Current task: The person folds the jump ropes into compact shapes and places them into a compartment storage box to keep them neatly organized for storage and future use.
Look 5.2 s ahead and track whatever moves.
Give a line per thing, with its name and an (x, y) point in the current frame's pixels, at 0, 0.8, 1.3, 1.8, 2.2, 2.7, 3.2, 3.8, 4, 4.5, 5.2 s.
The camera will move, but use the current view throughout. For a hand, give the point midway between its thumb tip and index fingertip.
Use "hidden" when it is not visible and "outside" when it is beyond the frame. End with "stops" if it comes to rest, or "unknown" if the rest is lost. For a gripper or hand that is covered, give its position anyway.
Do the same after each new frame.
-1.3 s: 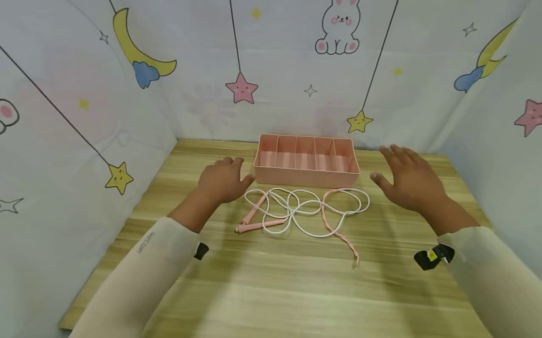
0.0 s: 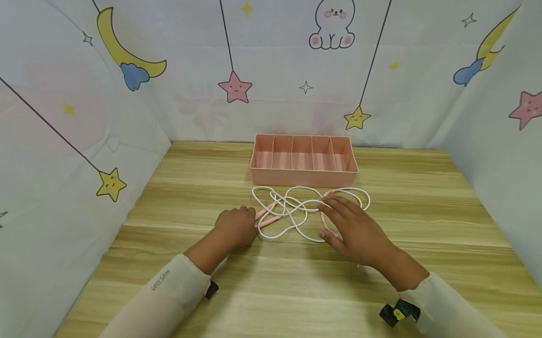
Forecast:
white jump rope with pink handles: (295, 212) (307, 221) (304, 219) (304, 226) (304, 227) (305, 227) (305, 222) (303, 222) (305, 222) (301, 224) (313, 212)
left hand: (252, 222) (257, 210) (275, 209) (284, 231) (285, 230) (288, 238) (285, 222) (292, 203) (293, 215) (275, 214) (253, 196)
right hand: (314, 216) (313, 209) (305, 188) (298, 202) (297, 209) (304, 205) (309, 196) (293, 227) (294, 229) (304, 230) (317, 218)

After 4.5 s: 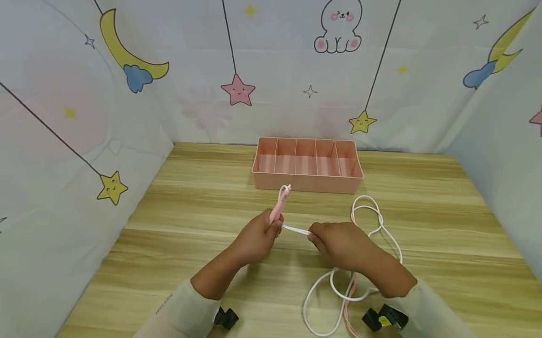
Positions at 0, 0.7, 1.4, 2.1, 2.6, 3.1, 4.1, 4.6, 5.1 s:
white jump rope with pink handles: (303, 231) (316, 219) (301, 219) (316, 240) (301, 214) (293, 209) (289, 217) (300, 234) (307, 238)
left hand: (277, 221) (255, 202) (266, 228) (289, 243) (282, 218) (271, 216) (266, 225) (276, 235) (282, 232)
right hand: (307, 238) (320, 225) (302, 224) (297, 205) (297, 224) (285, 254) (277, 266) (291, 214) (305, 212)

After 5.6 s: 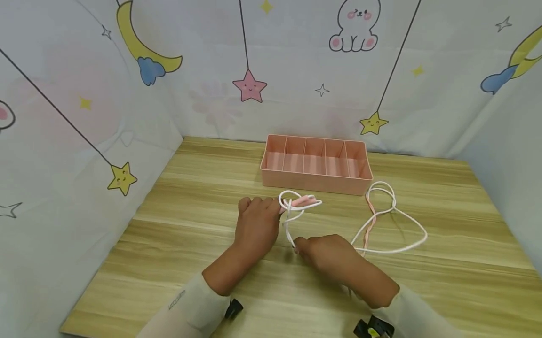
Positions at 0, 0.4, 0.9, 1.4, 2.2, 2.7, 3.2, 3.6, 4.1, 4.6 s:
white jump rope with pink handles: (303, 208) (308, 218) (310, 236) (312, 221) (280, 202) (297, 226) (309, 231) (293, 197) (296, 216) (312, 236)
left hand: (277, 211) (275, 218) (283, 235) (284, 222) (259, 206) (270, 229) (282, 226) (276, 211) (270, 225) (283, 232)
right hand: (296, 250) (291, 255) (301, 215) (303, 225) (288, 256) (301, 210) (304, 216) (295, 236) (293, 230) (305, 215)

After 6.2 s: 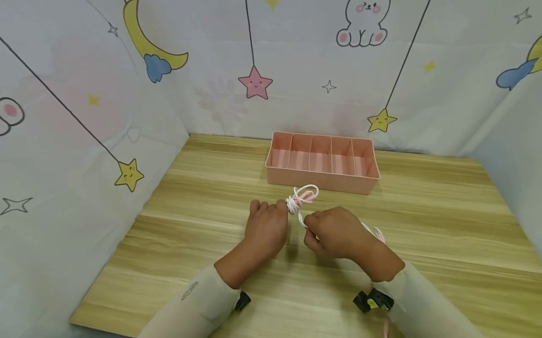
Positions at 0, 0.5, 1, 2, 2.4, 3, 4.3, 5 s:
white jump rope with pink handles: (301, 200) (303, 223) (313, 238) (299, 199) (293, 200) (304, 228) (287, 193) (298, 225)
left hand: (277, 214) (284, 223) (282, 230) (279, 213) (273, 214) (280, 232) (269, 207) (275, 231)
right hand: (307, 230) (300, 219) (299, 220) (297, 232) (307, 227) (304, 217) (311, 226) (305, 217)

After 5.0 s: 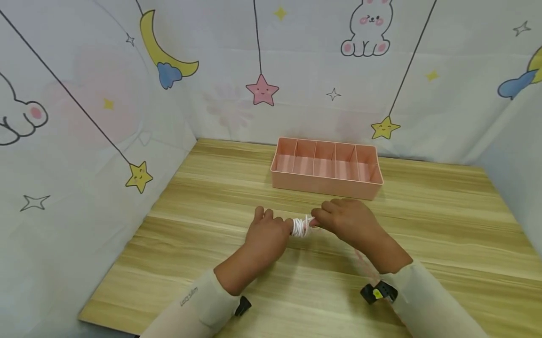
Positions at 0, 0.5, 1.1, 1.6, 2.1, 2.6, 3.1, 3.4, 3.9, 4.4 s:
white jump rope with pink handles: (302, 227) (326, 246) (281, 189) (297, 214) (317, 242) (295, 198) (294, 210) (302, 234) (311, 230) (299, 208)
left hand: (280, 234) (301, 244) (275, 207) (274, 226) (289, 240) (287, 216) (281, 219) (281, 238) (291, 231) (285, 224)
right hand: (309, 219) (311, 209) (307, 234) (300, 229) (311, 220) (313, 223) (305, 233) (306, 229) (314, 222) (308, 231)

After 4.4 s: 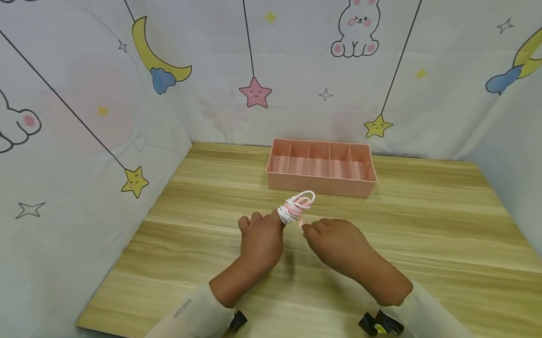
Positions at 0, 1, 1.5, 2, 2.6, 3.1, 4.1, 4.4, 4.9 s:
white jump rope with pink handles: (294, 207) (316, 243) (318, 244) (314, 235) (311, 230) (310, 230) (311, 232) (311, 234) (316, 232)
left hand: (280, 224) (293, 244) (296, 247) (296, 242) (291, 236) (292, 236) (295, 243) stops
right hand: (303, 230) (315, 222) (320, 225) (315, 218) (324, 219) (322, 227) (322, 223) (321, 221) (328, 217)

